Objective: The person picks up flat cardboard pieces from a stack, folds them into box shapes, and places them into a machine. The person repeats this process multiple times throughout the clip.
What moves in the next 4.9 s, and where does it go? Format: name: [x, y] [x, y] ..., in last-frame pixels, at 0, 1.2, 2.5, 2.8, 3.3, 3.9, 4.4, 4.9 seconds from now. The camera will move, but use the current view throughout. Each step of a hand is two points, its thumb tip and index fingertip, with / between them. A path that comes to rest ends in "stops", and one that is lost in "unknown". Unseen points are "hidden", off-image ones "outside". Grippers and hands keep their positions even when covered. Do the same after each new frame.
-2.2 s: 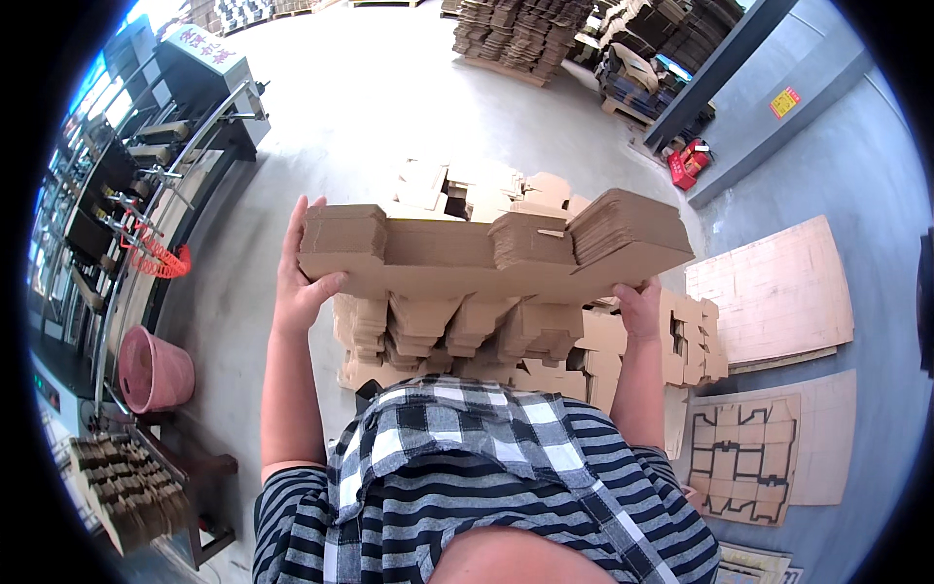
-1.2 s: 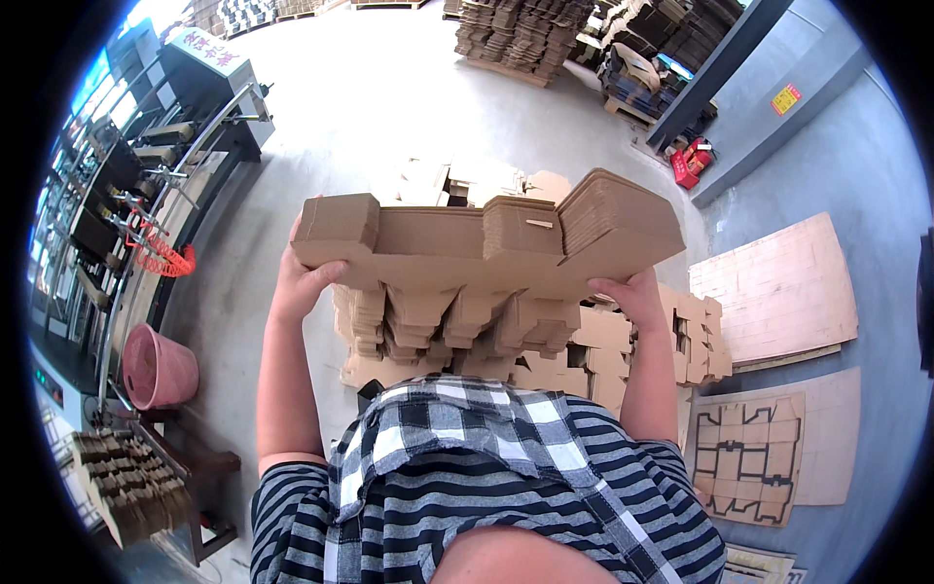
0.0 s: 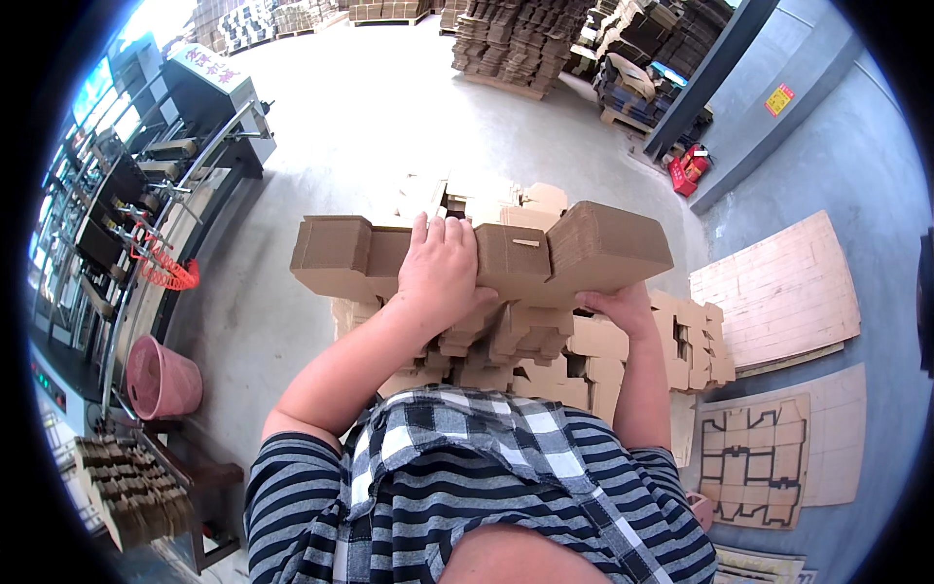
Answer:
bundle of flat brown die-cut cardboard blanks: [479, 282] [473, 269] [466, 265] [464, 265] [469, 266] [477, 266] [462, 273] [456, 272]
left hand: [486, 287]/[461, 221] [485, 274]/[448, 228] [493, 268]/[457, 221] [493, 265]/[457, 220] [483, 266]/[460, 226] [488, 274]/[452, 226] [473, 279]/[437, 232] [470, 274]/[433, 209]
right hand: [580, 301]/[593, 263] [579, 282]/[590, 252] [539, 186]/[538, 191] [540, 170]/[536, 155] [491, 273]/[492, 214] [583, 281]/[599, 252] [568, 293]/[580, 264] [558, 293]/[571, 255]

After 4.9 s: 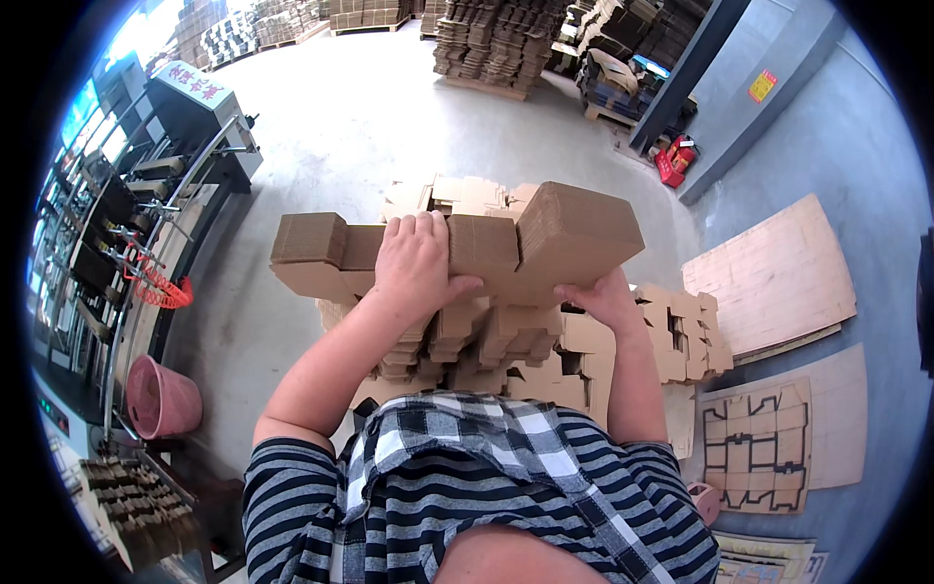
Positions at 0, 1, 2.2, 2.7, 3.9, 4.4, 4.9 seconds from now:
bundle of flat brown die-cut cardboard blanks: [458, 277] [452, 277] [460, 285] [462, 278] [464, 275] [479, 281] [494, 278]
left hand: [473, 278]/[433, 215] [464, 282]/[429, 223] [489, 289]/[449, 228] [491, 283]/[448, 233] [475, 280]/[431, 219] [458, 273]/[425, 211] [441, 277]/[411, 212]
right hand: [560, 292]/[572, 254] [554, 291]/[567, 258] [573, 291]/[583, 261] [576, 289]/[587, 253] [561, 282]/[571, 248] [546, 288]/[562, 238] [570, 295]/[588, 226]

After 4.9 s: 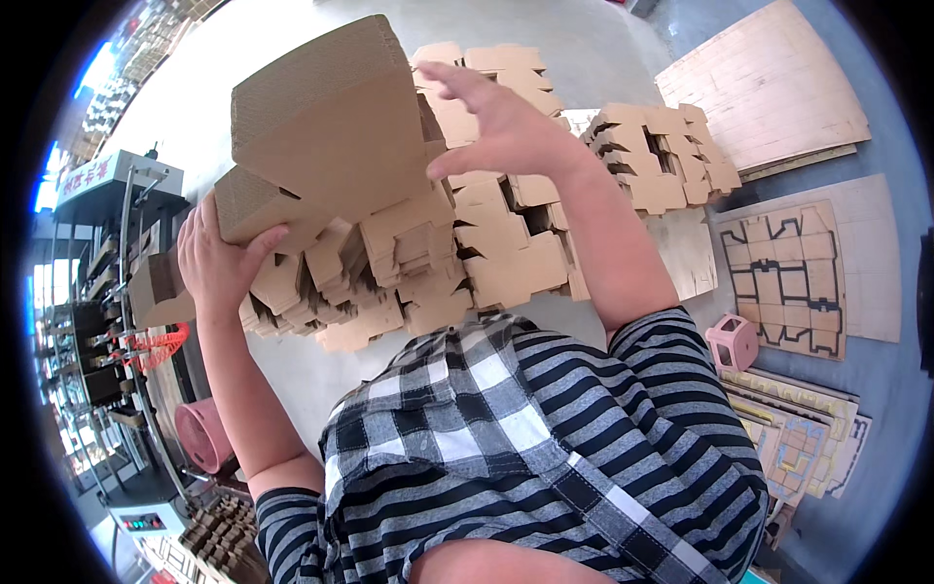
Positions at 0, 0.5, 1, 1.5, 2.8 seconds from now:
bundle of flat brown die-cut cardboard blanks: [328, 197] [322, 193] [315, 192] [314, 196] [282, 230]
left hand: [282, 226]/[220, 187] [287, 233]/[225, 194] [286, 240]/[224, 199] [291, 239]/[225, 196] [306, 221]/[242, 184]
right hand: [437, 167]/[430, 68] [417, 168]/[420, 93] [419, 176]/[411, 109] [420, 181]/[403, 118] [334, 108]/[335, 36]

